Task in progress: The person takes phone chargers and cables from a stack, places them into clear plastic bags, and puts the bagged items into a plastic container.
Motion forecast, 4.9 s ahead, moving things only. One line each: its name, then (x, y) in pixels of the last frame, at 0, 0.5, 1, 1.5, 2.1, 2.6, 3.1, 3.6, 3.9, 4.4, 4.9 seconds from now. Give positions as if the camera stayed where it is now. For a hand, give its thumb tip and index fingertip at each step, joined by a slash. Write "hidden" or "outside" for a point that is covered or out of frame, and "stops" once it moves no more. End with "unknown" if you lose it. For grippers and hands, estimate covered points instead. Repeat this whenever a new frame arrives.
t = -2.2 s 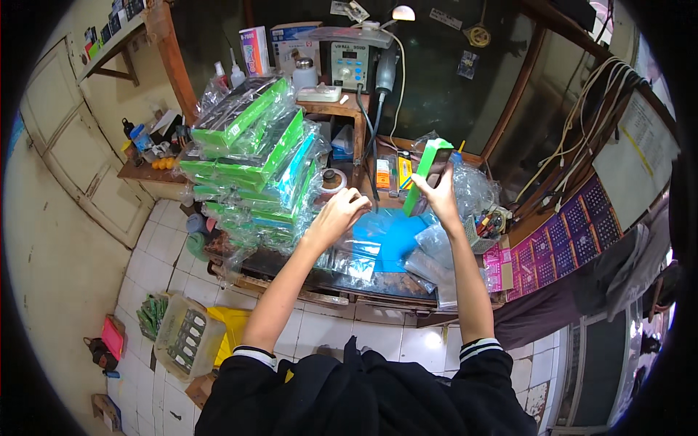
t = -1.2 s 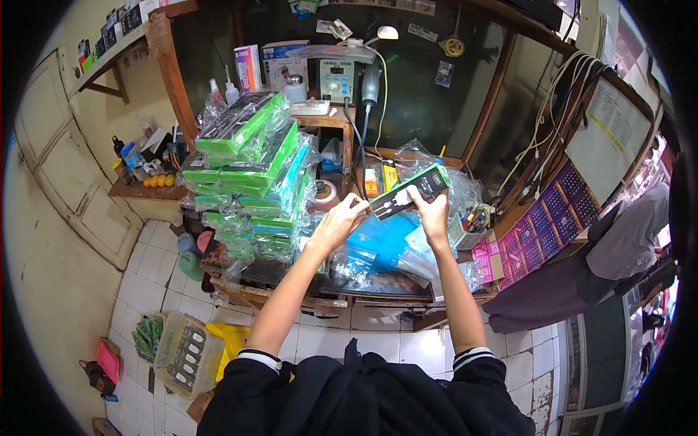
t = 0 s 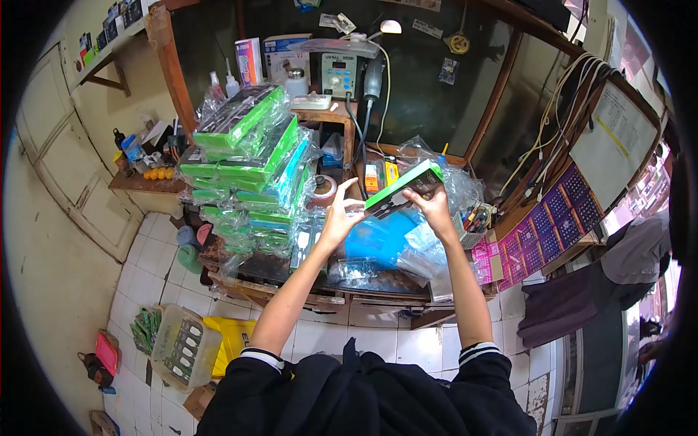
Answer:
green and black cable box: (405, 189) (408, 184) (412, 182) (407, 185) (402, 184) (400, 185) (389, 185) (380, 207) (379, 211) (377, 221) (369, 217)
clear plastic bag: (358, 249) (358, 247) (357, 246) (355, 242) (359, 238) (360, 239) (366, 230) (373, 227) (371, 229) (371, 227) (371, 205)
left hand: (371, 215)/(354, 180) (365, 215)/(356, 185) (370, 212)/(365, 204) (370, 208)/(364, 200) (372, 204)/(350, 176) (375, 208)/(353, 175) (382, 193)/(358, 162) (368, 180)/(353, 165) (367, 204)/(356, 186) (375, 187)/(374, 186) (360, 162)/(359, 161)
right hand: (406, 191)/(413, 182) (411, 184)/(419, 176) (421, 178)/(427, 175) (414, 183)/(420, 179) (403, 187)/(410, 179) (400, 191)/(413, 175) (386, 187)/(399, 161) (382, 196)/(388, 180) (382, 200)/(388, 184) (388, 200)/(389, 190) (396, 178)/(403, 163)

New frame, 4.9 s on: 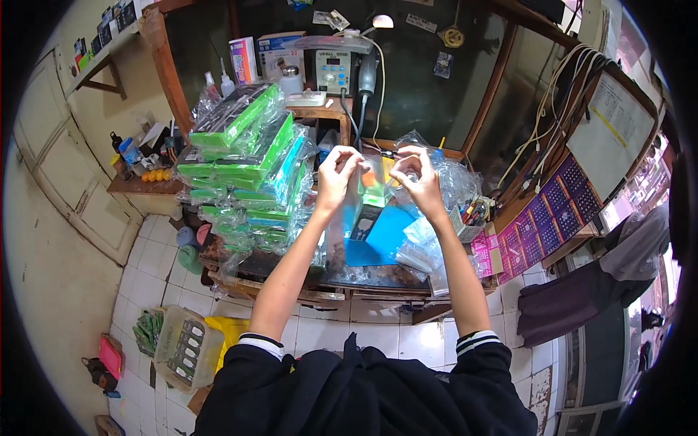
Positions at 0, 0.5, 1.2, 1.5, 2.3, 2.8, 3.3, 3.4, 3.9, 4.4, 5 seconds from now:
green and black cable box: (368, 213) (381, 215) (385, 220) (382, 227) (379, 224) (380, 223) (373, 228) (365, 232) (231, 314) (183, 355) (198, 358)
clear plastic bag: (370, 201) (380, 198) (386, 203) (382, 212) (377, 220) (380, 220) (373, 225) (365, 230) (225, 316) (180, 355) (195, 358)
left hand: (358, 157)/(357, 156) (372, 191)/(366, 170) (380, 186)/(378, 187) (373, 194)/(371, 197) (359, 192)/(349, 191) (380, 227)/(380, 205) (373, 225)/(361, 209) (363, 232)/(350, 216) (230, 324)/(219, 312) (180, 361)/(178, 364) (199, 363)/(197, 367)
right hand: (394, 173)/(401, 158) (393, 180)/(392, 181) (405, 181)/(404, 182) (399, 188)/(397, 192) (390, 202)/(395, 198) (392, 198)/(397, 191) (376, 228)/(382, 213) (368, 239)/(371, 224) (237, 313)/(233, 295) (184, 354)/(187, 344) (202, 360)/(208, 355)

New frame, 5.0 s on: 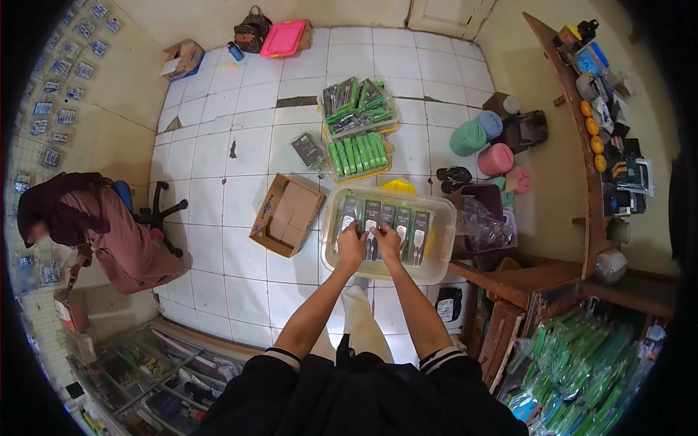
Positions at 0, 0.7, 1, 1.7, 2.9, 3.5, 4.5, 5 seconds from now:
green and black cable box: (372, 229) (370, 227) (388, 229) stops
clear plastic bag: (372, 227) (371, 227) (385, 235) (385, 235) hidden hidden hidden hidden
green and black cable box: (526, 394) (526, 394) (526, 394) (526, 394) (514, 425) outside outside outside
green and black cable box: (529, 384) (529, 384) (529, 384) (529, 384) (517, 416) outside (539, 431) (529, 434)
crinkled clear plastic wrapper: (530, 386) (530, 386) (530, 386) (530, 386) (519, 417) (521, 429) stops
left hand: (366, 233)/(357, 225) (360, 236)/(360, 218) (373, 287)/(380, 280) (406, 341)/(412, 340) (506, 411)/(517, 391) (538, 407)/(553, 396) (532, 421)/(541, 413) (544, 425)/(547, 420)
right hand: (369, 228)/(377, 231) (383, 229)/(392, 222) (429, 316)/(431, 313) (387, 407)/(389, 405) (499, 422)/(504, 425) outside outside (538, 435)/(538, 435)

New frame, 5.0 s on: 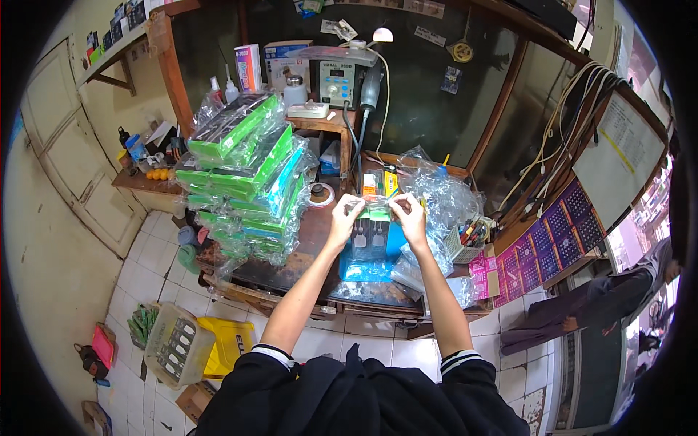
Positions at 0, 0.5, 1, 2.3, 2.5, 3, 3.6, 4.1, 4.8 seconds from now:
green and black cable box: (380, 231) (375, 226) (379, 239) (377, 244) (380, 248) (382, 250) (369, 257) stops
green and black cable box: (361, 230) (355, 224) (360, 237) (361, 234) (371, 238) (371, 236) (362, 245) stops
crinkled clear plastic wrapper: (369, 242) (363, 231) (372, 211) (401, 202) (417, 201) (461, 182) (438, 197) (438, 195) (430, 192)
left hand: (364, 205)/(362, 201) (363, 187)/(363, 185) (360, 193)/(360, 191) (363, 235)/(362, 219) (365, 260)/(354, 225) (360, 272)/(353, 235) (422, 232)/(421, 200) (428, 207)/(431, 189) (413, 205)/(420, 192)
right hand: (390, 204)/(392, 203) (381, 209)/(381, 203) (389, 188)/(388, 187) (393, 207)/(397, 203) (402, 216)/(407, 213) (441, 195)/(445, 193) (431, 214)/(434, 208) (449, 206)/(455, 196) (457, 198)/(463, 184)

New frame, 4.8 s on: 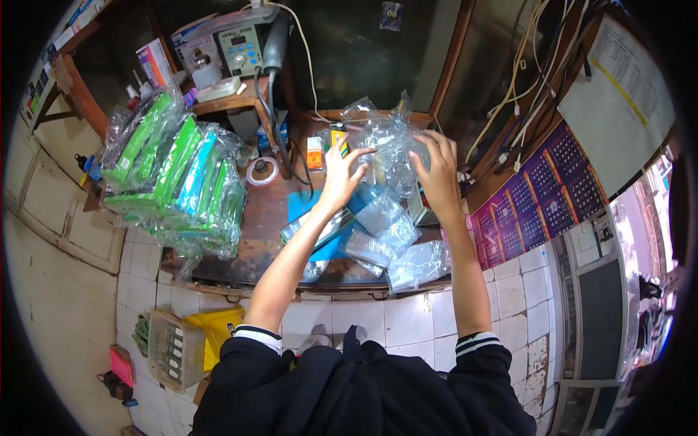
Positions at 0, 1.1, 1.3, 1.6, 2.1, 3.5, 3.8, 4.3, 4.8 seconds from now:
clear plastic bag: hidden (371, 242) (373, 239) (374, 238) (376, 225) (343, 193) (332, 212) (362, 215) (376, 224)
left hand: (365, 168)/(371, 151) (363, 238)/(360, 233) (366, 231)/(364, 225) (373, 224)/(367, 218) (373, 210)/(365, 208) (307, 174)/(313, 181) (299, 180)/(305, 187) (345, 200)/(348, 203) (356, 231)/(352, 203)
right hand: (413, 155)/(420, 138) (380, 243)/(382, 240) (384, 237)/(385, 232) (384, 233)/(387, 226) (392, 211)/(395, 197) (418, 207)/(419, 206) (416, 218)/(421, 212) (370, 213)/(375, 206) (417, 216)/(420, 218)

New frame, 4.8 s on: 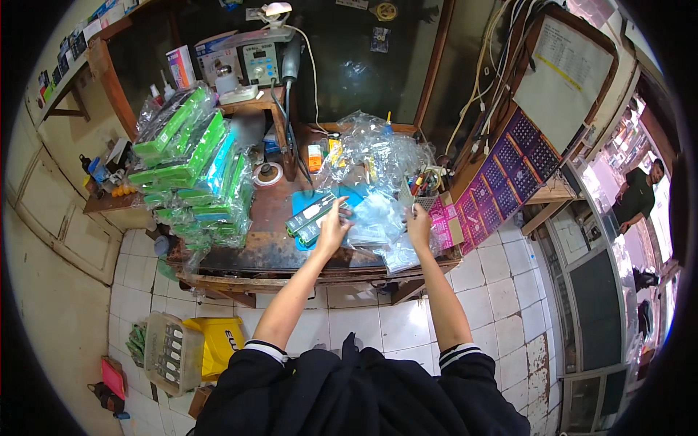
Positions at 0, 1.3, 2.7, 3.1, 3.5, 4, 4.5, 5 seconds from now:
green and black cable box: (314, 228) (314, 228) (314, 228) (314, 228) (314, 228) (317, 230) (315, 214) (353, 138)
clear plastic bag: (369, 216) (317, 215) (302, 225) (303, 225) (305, 225) (301, 218) (299, 211) (315, 207)
left hand: (351, 223)/(347, 198) (306, 196)/(301, 187) (299, 195)/(291, 190) (290, 205)/(282, 199) (291, 210)/(287, 201) (276, 199)/(281, 188) (277, 194)/(277, 180) (301, 193)/(302, 182)
right hand: (405, 208)/(407, 210) (319, 206)/(319, 188) (307, 199)/(305, 187) (309, 200)/(307, 194) (311, 202)/(308, 202) (335, 230)/(325, 219) (340, 219)/(332, 202) (349, 147)/(366, 138)

